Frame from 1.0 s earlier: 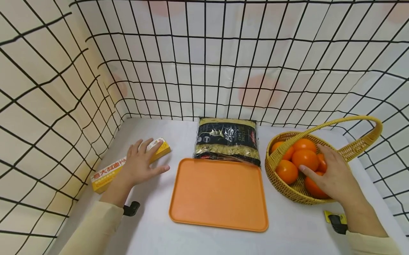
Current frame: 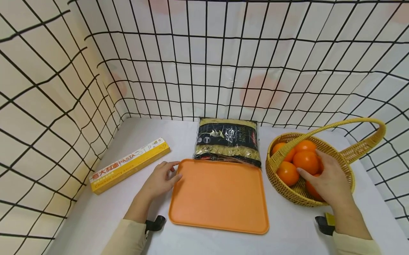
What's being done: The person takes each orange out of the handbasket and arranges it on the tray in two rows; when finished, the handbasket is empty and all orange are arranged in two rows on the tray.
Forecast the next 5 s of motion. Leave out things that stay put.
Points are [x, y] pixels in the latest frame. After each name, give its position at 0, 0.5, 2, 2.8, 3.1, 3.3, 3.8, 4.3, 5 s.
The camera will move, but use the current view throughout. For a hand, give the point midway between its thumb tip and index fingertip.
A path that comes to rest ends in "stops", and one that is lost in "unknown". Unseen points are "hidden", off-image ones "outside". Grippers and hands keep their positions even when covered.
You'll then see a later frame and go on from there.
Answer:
orange: [307, 162] [307, 162] [311, 162] [315, 163] [318, 166] [318, 167] [310, 171] [279, 176] [230, 176]
left hand: [184, 169] [183, 175] stops
right hand: [309, 158] [309, 158] [313, 158] [319, 162] [322, 163] [322, 164] [315, 170] [283, 177] [230, 174]

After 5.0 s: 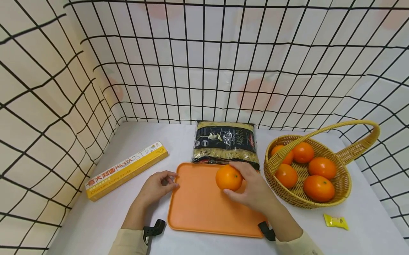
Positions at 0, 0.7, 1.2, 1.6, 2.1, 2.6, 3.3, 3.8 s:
orange: [229, 178] [199, 174] [188, 172] [185, 171] stops
right hand: [229, 176] [199, 173] [189, 171] [186, 170] [185, 169] [202, 164] [249, 163] [296, 161]

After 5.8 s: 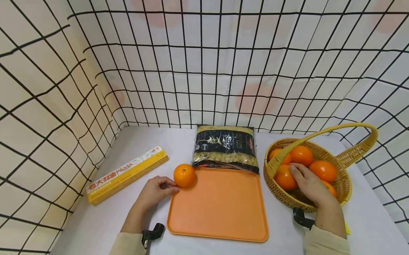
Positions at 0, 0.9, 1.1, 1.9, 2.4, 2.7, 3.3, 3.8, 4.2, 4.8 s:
orange: [286, 177] [295, 170] [298, 169] [301, 169] [302, 168] [282, 168] [245, 172] [233, 170] [222, 168] [222, 174]
right hand: [292, 165] [307, 159] [308, 159] [309, 159] [310, 163] [287, 164] [245, 167] [233, 165] [223, 165] [221, 169]

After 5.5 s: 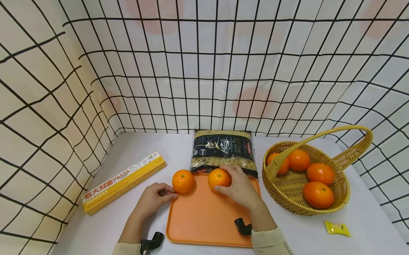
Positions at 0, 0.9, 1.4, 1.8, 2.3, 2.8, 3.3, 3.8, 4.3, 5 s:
right hand: [219, 176] [219, 175] [220, 174] [227, 170] [239, 165] [255, 169] [280, 180] [303, 184] [312, 186] [313, 193]

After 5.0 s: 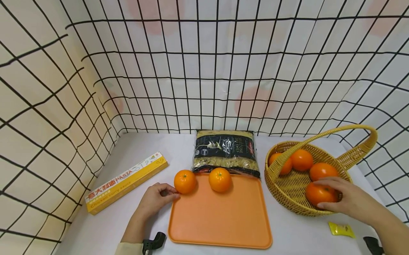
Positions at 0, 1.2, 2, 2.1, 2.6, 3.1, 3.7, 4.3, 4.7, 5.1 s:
orange: [321, 194] [316, 194] [309, 187] [307, 187] [289, 192] [269, 193] [252, 190] [250, 188] [250, 186] [250, 185]
right hand: [317, 194] [311, 191] [307, 186] [305, 187] [288, 193] [267, 193] [250, 189] [248, 186] [249, 184] [250, 183]

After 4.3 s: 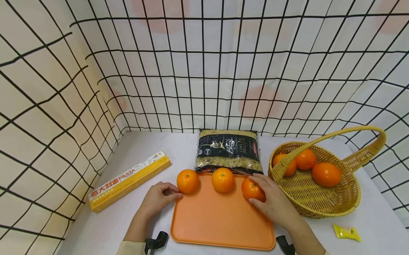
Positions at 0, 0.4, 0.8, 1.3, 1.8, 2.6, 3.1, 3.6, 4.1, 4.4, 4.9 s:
orange: [327, 174] [327, 174] [327, 174] [327, 174] [327, 174] [327, 174] [327, 174] [326, 174] [324, 176] [321, 183] [320, 182]
right hand: [251, 187] [252, 185] [253, 183] [253, 185] [252, 185] [299, 187] [325, 174] [323, 170] [322, 170] [319, 172] [318, 174]

